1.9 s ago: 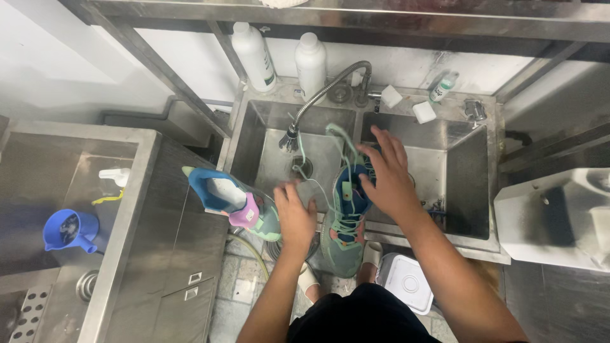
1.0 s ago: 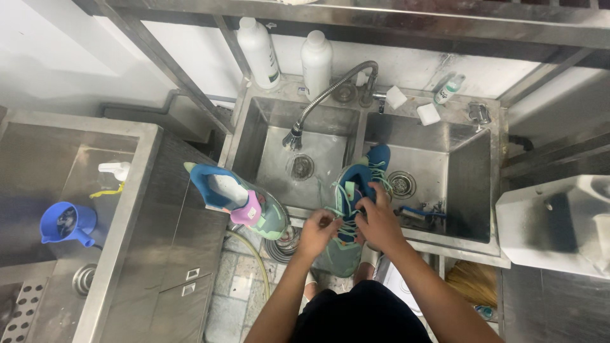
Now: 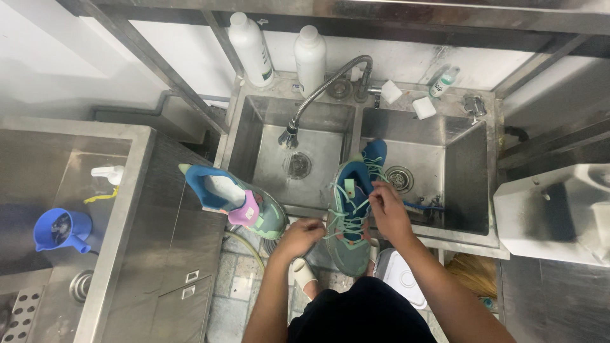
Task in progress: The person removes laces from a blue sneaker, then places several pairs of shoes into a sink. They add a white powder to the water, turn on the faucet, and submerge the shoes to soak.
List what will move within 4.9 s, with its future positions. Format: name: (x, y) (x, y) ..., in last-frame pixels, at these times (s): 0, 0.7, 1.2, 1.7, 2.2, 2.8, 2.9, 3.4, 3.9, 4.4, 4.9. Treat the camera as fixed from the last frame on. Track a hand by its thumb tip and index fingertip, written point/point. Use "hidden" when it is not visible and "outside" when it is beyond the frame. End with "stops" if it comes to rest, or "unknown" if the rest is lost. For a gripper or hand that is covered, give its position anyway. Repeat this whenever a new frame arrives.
mint green shoelace: (347, 220) (349, 219) (349, 222) (347, 218) (349, 218) (351, 217) (351, 217) (351, 224) (350, 201) (351, 213) (347, 211)
left hand: (326, 229)/(325, 229) (329, 224)/(324, 223) (320, 229)/(316, 228) (339, 219)/(332, 213) (289, 226)/(286, 226) (334, 220)/(330, 217) (322, 223)/(319, 220) (291, 221)/(290, 222) (307, 188)/(303, 187) (340, 223)/(340, 225) (334, 220)/(340, 224)
right hand: (369, 196)/(372, 191) (367, 197)/(372, 192) (376, 189)/(380, 190) (359, 213)/(359, 204) (409, 171)/(412, 171) (370, 196)/(376, 193) (388, 181)/(394, 179) (393, 164)/(398, 160) (368, 212)/(375, 211) (365, 220)/(365, 225) (362, 213)/(360, 216)

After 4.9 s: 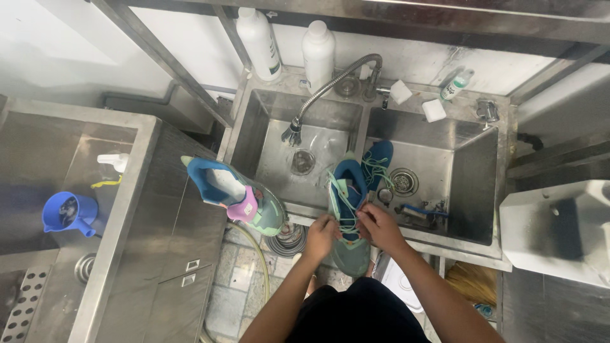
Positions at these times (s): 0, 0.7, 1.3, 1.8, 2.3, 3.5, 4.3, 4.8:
green and blue sneaker with blue tongue: (349, 216) (351, 216) (350, 216) (351, 217) (349, 218) (350, 212) (348, 202) (346, 203)
mint green shoelace: (346, 214) (348, 214) (347, 212) (348, 211) (347, 214) (342, 192) (347, 187) (346, 195)
left hand: (333, 222)/(339, 226) (343, 223)/(339, 225) (334, 225)/(335, 227) (338, 222)/(339, 229) (342, 223)/(336, 224) (358, 219)/(355, 213) (359, 211)/(347, 205) (357, 230)/(353, 218)
right hand: (362, 216)/(360, 220) (365, 217)/(366, 220) (365, 214)/(368, 217) (364, 219)/(367, 223) (358, 214)/(367, 213) (360, 204)/(363, 197) stops

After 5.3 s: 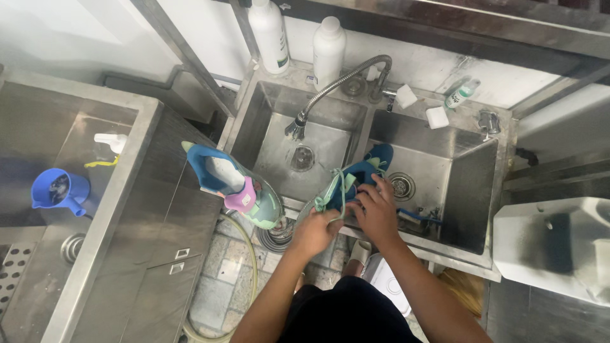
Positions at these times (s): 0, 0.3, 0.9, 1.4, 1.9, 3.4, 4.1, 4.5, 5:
green and blue sneaker with blue tongue: (343, 202) (339, 202) (336, 210) (334, 210) (333, 209) (334, 210) (340, 200) (346, 199) (345, 199)
mint green shoelace: (336, 198) (331, 210) (324, 232) (311, 239) (319, 227) (328, 209) (338, 210) stops
left hand: (345, 228)/(340, 221) (330, 246)/(336, 241) (314, 296)/(320, 291) (279, 305)/(278, 312) (297, 279)/(298, 287) (328, 235)/(321, 231) (341, 264)/(347, 253) (327, 261)/(337, 254) (313, 254)/(319, 263)
right hand: (349, 203)/(358, 199) (352, 204)/(357, 197) (349, 206)/(356, 195) (348, 205)/(355, 196) (346, 223)/(344, 215) (348, 212)/(356, 201) (359, 201)/(359, 192) (362, 197)/(361, 188) (360, 211)/(354, 200)

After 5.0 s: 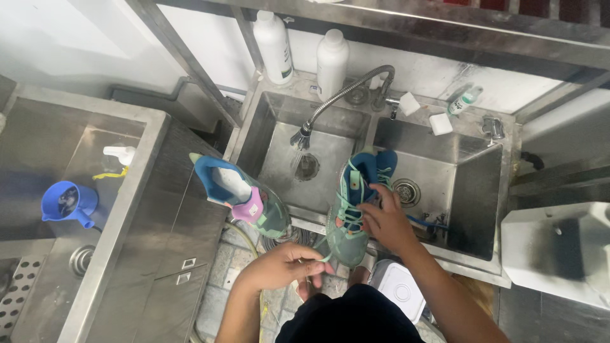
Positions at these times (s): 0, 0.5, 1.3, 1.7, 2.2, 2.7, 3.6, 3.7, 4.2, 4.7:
mint green shoelace: (347, 217) (357, 215) (346, 208) (354, 212) (351, 219) (341, 216) (341, 216) (341, 216) (334, 226) (338, 236)
left hand: (322, 264)/(329, 274) (350, 229)/(344, 214) (310, 202)/(301, 190) (343, 213)/(341, 212) (346, 210)/(334, 220) (328, 228)/(323, 231) (303, 214)/(296, 218) (325, 211)/(312, 206) (310, 258)/(305, 258) (315, 281)/(313, 287)
right hand: (366, 219)/(361, 209) (377, 230)/(378, 225) (368, 203)/(371, 197) (352, 216)/(358, 206) (357, 210)/(366, 189) (357, 207)/(367, 189) (358, 211)/(367, 196) stops

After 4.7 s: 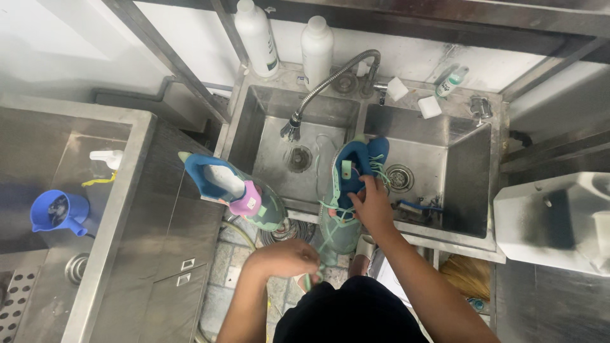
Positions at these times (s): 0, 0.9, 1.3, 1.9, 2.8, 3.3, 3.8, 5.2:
mint green shoelace: (335, 223) (348, 201) (346, 202) (348, 204) (344, 198) (345, 209) (332, 199) (332, 204)
left hand: (314, 269)/(312, 275) (333, 215)/(342, 203) (336, 220)/(339, 211) (337, 219)/(338, 213) (335, 218)/(330, 215) (334, 216)/(323, 203) (334, 206)/(331, 209) (332, 219)/(328, 218)
right hand: (351, 196)/(361, 180) (354, 214)/(355, 208) (353, 223)/(357, 217) (349, 227)/(356, 212) (342, 217)/(346, 215) (351, 222)/(351, 220) (338, 204)/(331, 193) (331, 194)/(334, 194)

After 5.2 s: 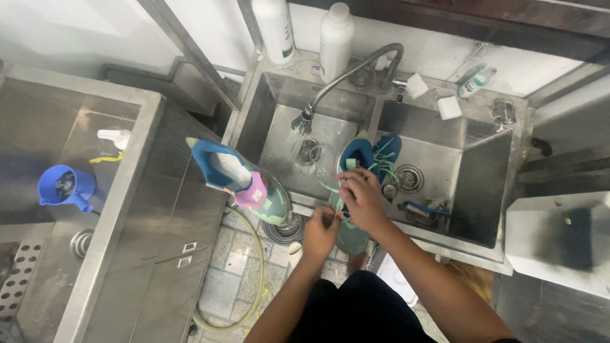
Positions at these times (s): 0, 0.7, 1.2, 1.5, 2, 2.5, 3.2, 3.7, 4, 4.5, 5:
mint green shoelace: (340, 203) (353, 202) (350, 209) (344, 211) (338, 212) (347, 210) (352, 206) (352, 206) (356, 210) (355, 217) (357, 221)
left hand: (338, 218)/(335, 216) (344, 228)/(343, 224) (321, 219)/(330, 216) (312, 222)/(324, 226) (311, 222)/(306, 217) (341, 223)/(336, 219) (329, 202)/(314, 173) (351, 231)/(344, 188) stops
right hand: (340, 193)/(343, 193) (347, 229)/(380, 193) (350, 224)/(381, 192) (348, 221)/(372, 191) (348, 223)/(370, 196) (347, 223)/(365, 200) (361, 212)/(371, 209) (355, 233)/(360, 231) (360, 211)/(365, 209) (356, 210)/(367, 203) (361, 214)/(378, 221)

